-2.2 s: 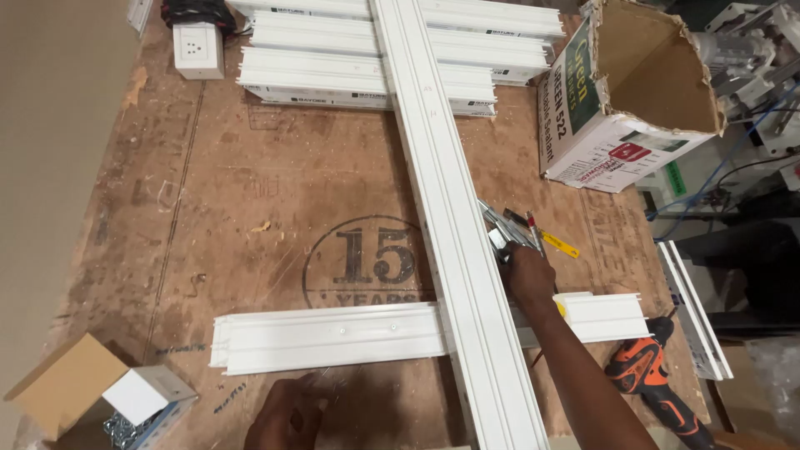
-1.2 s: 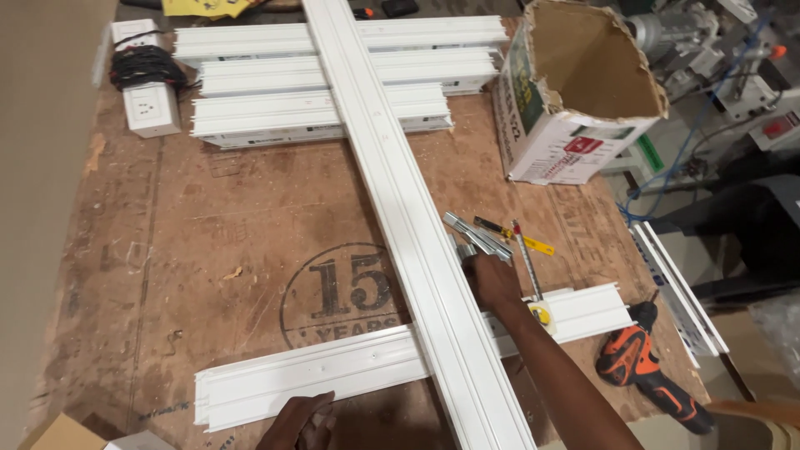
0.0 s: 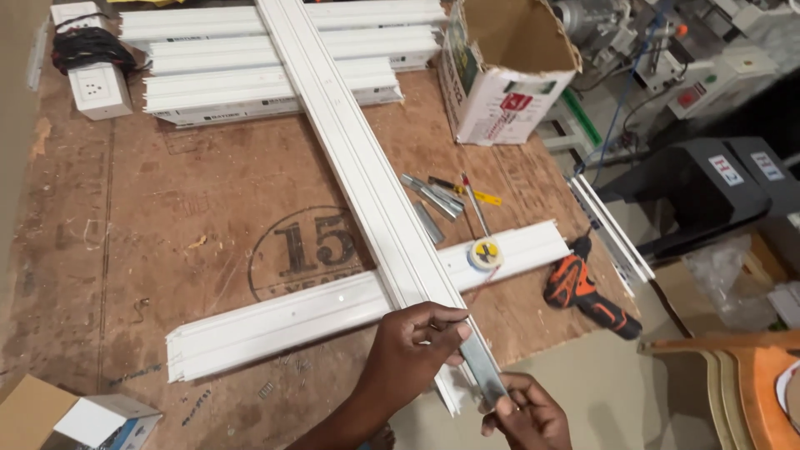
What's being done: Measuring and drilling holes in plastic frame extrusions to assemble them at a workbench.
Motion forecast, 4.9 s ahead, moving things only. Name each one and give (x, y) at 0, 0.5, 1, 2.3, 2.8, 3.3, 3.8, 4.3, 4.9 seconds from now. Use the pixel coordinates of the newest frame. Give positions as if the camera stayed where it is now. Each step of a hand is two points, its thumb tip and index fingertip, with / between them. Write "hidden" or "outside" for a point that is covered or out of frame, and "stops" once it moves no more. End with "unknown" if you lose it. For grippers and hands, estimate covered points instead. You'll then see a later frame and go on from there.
metal reinforcement channel: (481, 365) (482, 410) (482, 440) (487, 395) hidden hidden hidden hidden hidden
left hand: (465, 334)/(468, 321) (418, 358)/(422, 351) (453, 376)/(414, 345) (441, 370)/(412, 347) stops

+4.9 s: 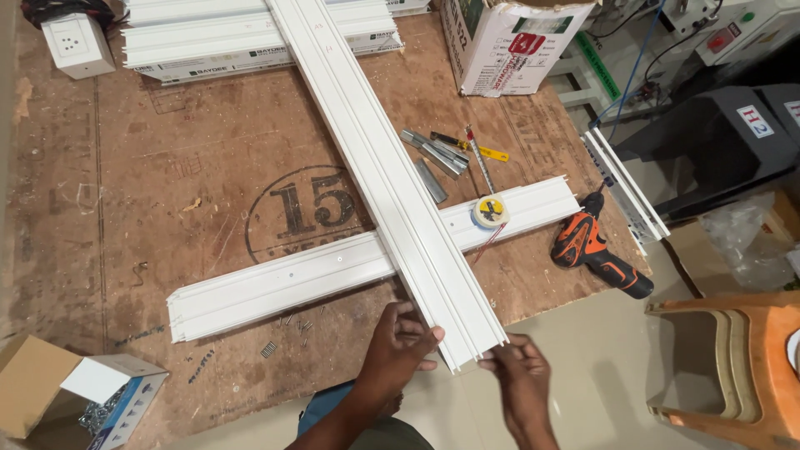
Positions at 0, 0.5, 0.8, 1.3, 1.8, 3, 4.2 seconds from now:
blue and yellow tape measure: (490, 211) (487, 215) (502, 223) (578, 407) outside (541, 445) (504, 375)
left hand: (440, 331)/(416, 308) (427, 335)/(406, 309) (350, 262)/(344, 248) (354, 231)/(347, 219) (358, 227)/(351, 224) (356, 230)/(352, 223) (354, 233)/(351, 225)
right hand: (500, 339)/(499, 337) (466, 232)/(508, 200) (503, 232)/(513, 213) (602, 424)/(571, 372) outside (552, 434)/(529, 417) (513, 361)/(517, 343)

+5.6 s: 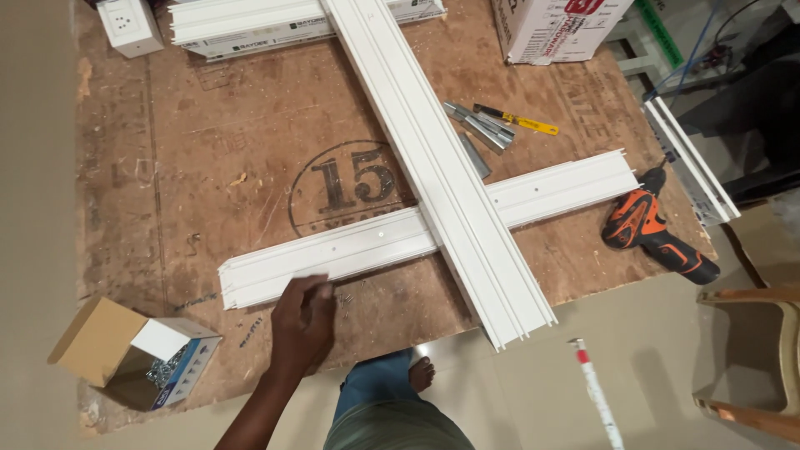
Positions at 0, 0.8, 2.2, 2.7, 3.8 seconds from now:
blue and yellow tape measure: hidden (551, 355) (542, 358) (540, 357) (525, 176)
left hand: (330, 289)/(329, 278) (359, 314)/(358, 309) (453, 201)/(463, 192) (463, 211)/(468, 203) (459, 211)/(473, 175)

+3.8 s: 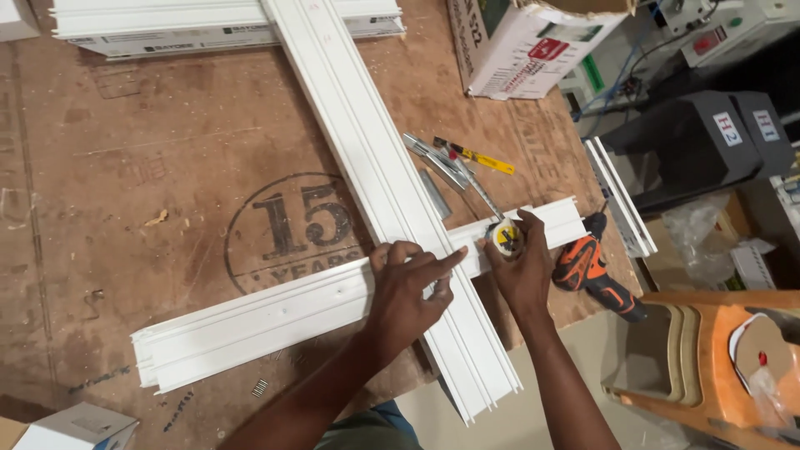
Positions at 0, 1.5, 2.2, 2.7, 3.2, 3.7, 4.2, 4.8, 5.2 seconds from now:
orange and black cordless drill: (590, 270) (628, 302) (557, 296) (544, 270) (534, 267) (558, 263) (563, 274) (548, 283) (540, 278)
left hand: (445, 286)/(464, 253) (447, 289)/(470, 250) (444, 287)/(468, 250) (448, 290)/(469, 251) (446, 277)/(461, 240) (567, 243)/(591, 243) (570, 251)/(595, 250) (548, 267)/(576, 253) (538, 260)/(568, 247)
right hand: (487, 243)/(523, 215) (607, 331)/(645, 301) (537, 334)/(534, 277) (533, 314)/(504, 270) (523, 310)/(500, 268) (521, 305)/(527, 267) (523, 313)/(532, 281) (520, 323)/(520, 279) (518, 324)/(519, 285)

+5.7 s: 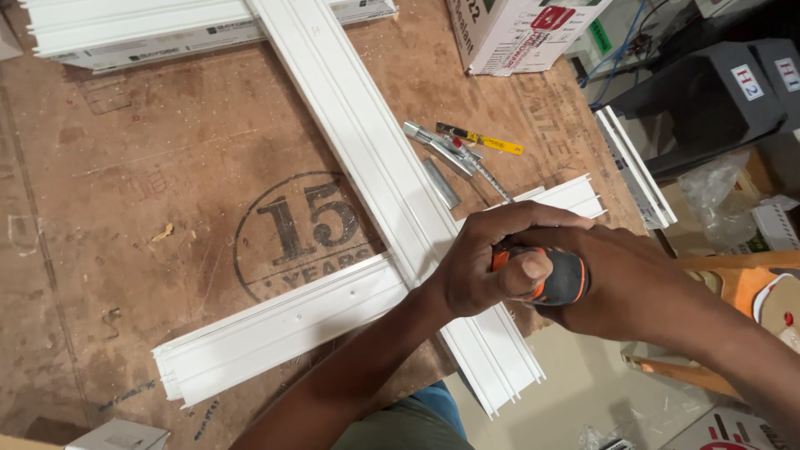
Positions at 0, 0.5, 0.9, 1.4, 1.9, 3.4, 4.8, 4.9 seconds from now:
orange and black cordless drill: (548, 275) (538, 264) (543, 259) (543, 269) (583, 235) (524, 202) (520, 169) (515, 168)
left hand: (541, 259)/(572, 230) (383, 323)/(385, 298) (320, 389)/(312, 370) (324, 374)/(321, 367) (399, 316)/(405, 302) (415, 230)/(439, 177) (492, 157)/(510, 115) (543, 160)/(551, 130)
right hand: (522, 308)/(519, 260) (539, 305)/(508, 252) (533, 298)/(514, 267) (542, 309)/(520, 241) (562, 281)/(542, 229) (505, 248)/(480, 196) (493, 224)/(493, 194) (489, 219)/(496, 185)

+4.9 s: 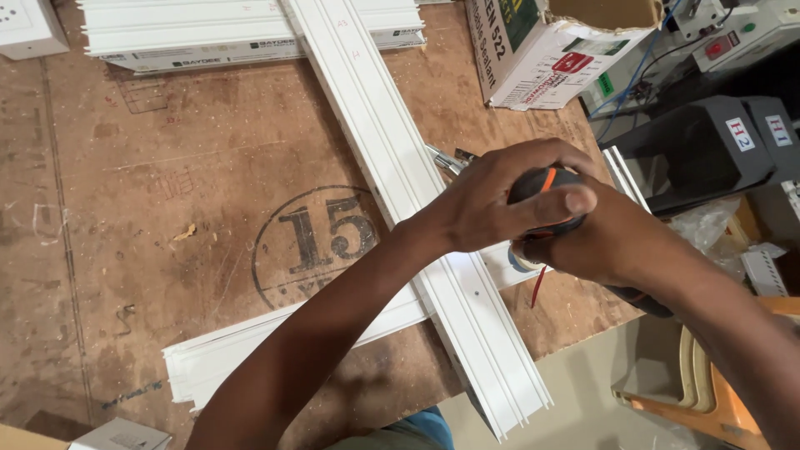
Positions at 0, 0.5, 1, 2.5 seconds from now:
orange and black cordless drill: (546, 202) (547, 198) (529, 197) (528, 211)
left hand: (583, 199)/(582, 172) (574, 197)/(568, 196) (566, 199)/(558, 184) (568, 225)/(552, 191)

